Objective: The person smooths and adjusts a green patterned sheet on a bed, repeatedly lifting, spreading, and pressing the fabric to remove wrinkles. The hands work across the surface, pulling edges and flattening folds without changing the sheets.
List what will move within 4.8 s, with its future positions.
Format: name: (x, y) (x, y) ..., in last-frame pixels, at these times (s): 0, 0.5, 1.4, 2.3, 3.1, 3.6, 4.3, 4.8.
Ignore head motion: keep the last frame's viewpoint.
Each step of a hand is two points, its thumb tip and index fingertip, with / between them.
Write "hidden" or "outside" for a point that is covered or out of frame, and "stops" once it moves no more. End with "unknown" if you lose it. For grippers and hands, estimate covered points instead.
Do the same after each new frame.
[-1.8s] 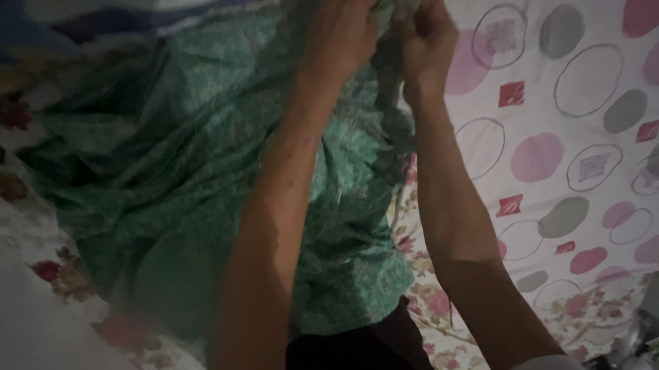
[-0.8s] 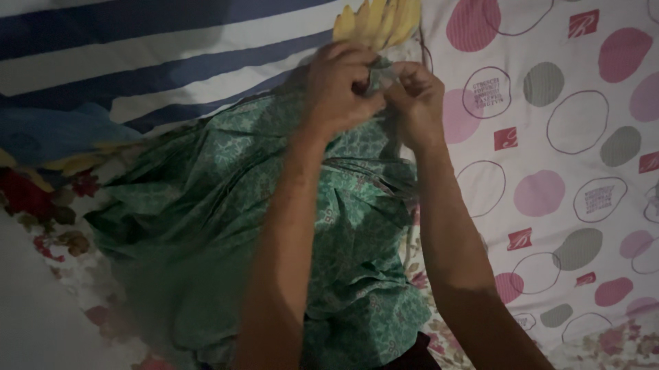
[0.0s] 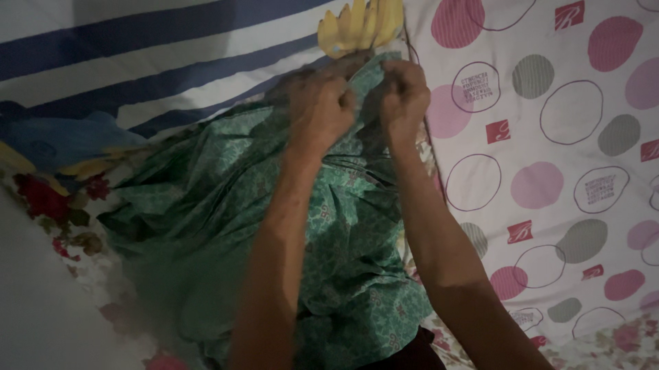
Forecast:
green patterned cloth: (257, 221) (300, 221) (275, 225) (271, 231) (261, 232) (263, 231) (255, 234) (253, 234)
left hand: (350, 91)/(345, 86) (322, 107)/(316, 86) (264, 130)/(257, 121) (216, 155)/(219, 146) (211, 191)/(213, 192) (150, 181)/(133, 173) (141, 215)/(126, 215) (126, 185)/(119, 177)
right hand: (394, 76)/(390, 66) (373, 85)/(376, 54) (310, 104)/(322, 61) (268, 120)/(262, 97) (236, 151)/(244, 104) (238, 161)/(252, 106) (241, 140)/(227, 110) (244, 131)/(230, 121)

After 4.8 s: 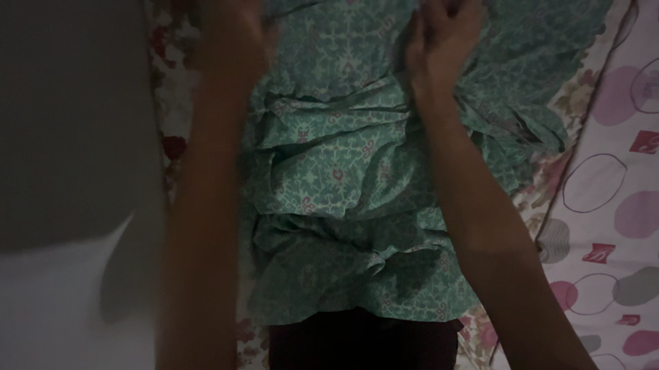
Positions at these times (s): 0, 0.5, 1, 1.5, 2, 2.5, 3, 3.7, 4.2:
green patterned cloth: (360, 139) (369, 137) (363, 133) (366, 158) (365, 175) (376, 169) (371, 185) (363, 191) (356, 186)
right hand: (422, 16)/outside (410, 43)/(422, 27) (384, 59)/(434, 11) (398, 110)/(407, 116) (412, 159)/(411, 139) (457, 164)/(471, 157) (491, 169)/(497, 168) (485, 187)/(474, 168) (460, 180)/(467, 174)

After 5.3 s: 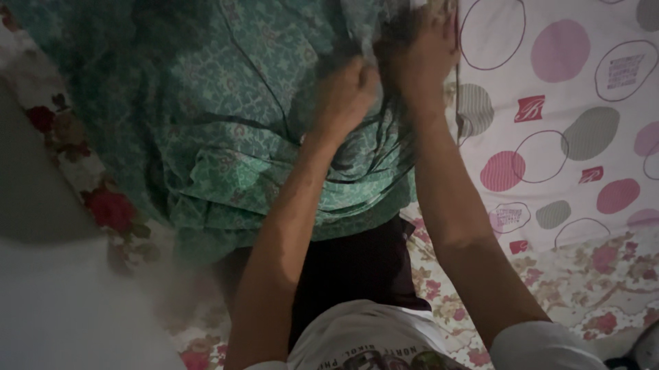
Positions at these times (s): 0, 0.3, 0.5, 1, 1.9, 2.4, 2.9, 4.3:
green patterned cloth: (242, 103) (242, 100) (254, 93) (246, 71) (237, 60) (237, 51) (260, 49) (249, 59)
left hand: (372, 68)/(370, 70) (367, 89)/(366, 90) (220, 36)/(211, 18) outside outside (249, 40)/outside (248, 51)/(223, 8) (242, 41)/(217, 2)
right hand: (390, 42)/(417, 16) (392, 34)/(396, 20) outside outside outside (245, 8)/outside outside outside

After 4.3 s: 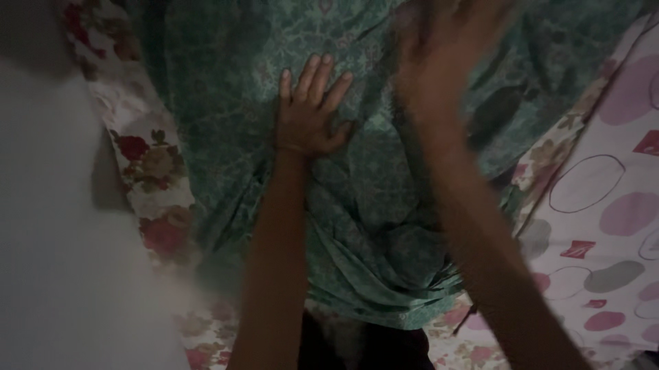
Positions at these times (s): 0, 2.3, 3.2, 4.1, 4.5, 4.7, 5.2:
green patterned cloth: (355, 139) hidden (337, 254) (316, 243) (322, 246) (324, 256) (324, 258)

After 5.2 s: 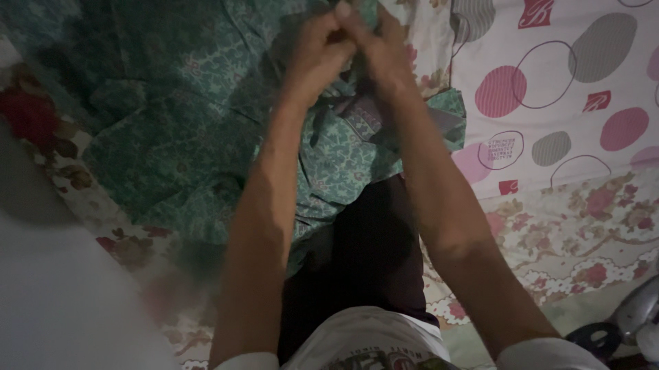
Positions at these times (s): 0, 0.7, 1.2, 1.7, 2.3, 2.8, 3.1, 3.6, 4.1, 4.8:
green patterned cloth: (216, 92) (223, 94) (226, 85) (236, 84) (268, 82) (248, 72) (244, 78) (237, 73) (238, 91) (233, 109)
left hand: (346, 32)/(348, 27) (306, 29)/(307, 29) (325, 25)/(309, 13) (369, 46)/(358, 9) (237, 60)/(232, 48) (149, 91)/(150, 94) (132, 100)/(135, 102) (152, 100)/(155, 111) (165, 107)/(156, 105) (227, 134)/(159, 95)
right hand: (365, 16)/(360, 10) outside/(396, 11) (403, 12)/outside (410, 9)/outside (417, 11)/(419, 3) (409, 17)/(411, 8) (419, 25)/(416, 16) (379, 28)/outside (340, 65)/(348, 41) (350, 105)/(374, 61)

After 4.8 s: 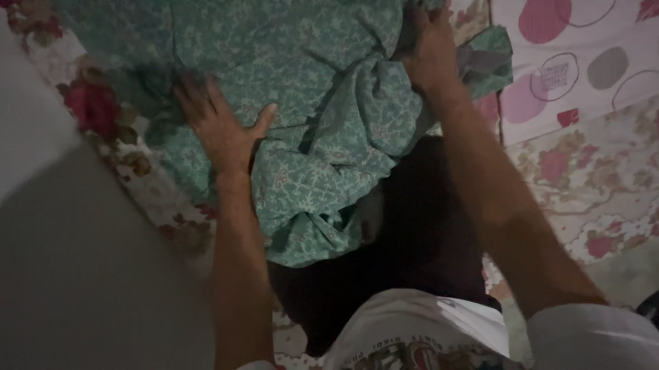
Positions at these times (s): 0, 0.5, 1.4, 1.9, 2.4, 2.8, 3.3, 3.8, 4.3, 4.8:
green patterned cloth: (278, 77) (286, 77) (267, 35) (294, 65) (304, 89) (303, 94) (296, 93) (296, 80) (289, 48) (287, 49)
left hand: (274, 105)/(208, 73) (262, 104)/(216, 80) (252, 115)/(213, 92) (257, 112)/(219, 91) (263, 185)/(259, 192) (223, 183)/(219, 181) (206, 185)/(189, 177) (321, 155)/(323, 154) (304, 108)/(281, 98) (257, 43)/(226, 8)
right hand: (391, 56)/(412, 2) (407, 70)/(407, 27) (439, 29)/(443, 27) (450, 3)/(453, 10) (451, 59)/(457, 50) (446, 45)/(450, 50) (451, 42)/(458, 31) outside outside outside

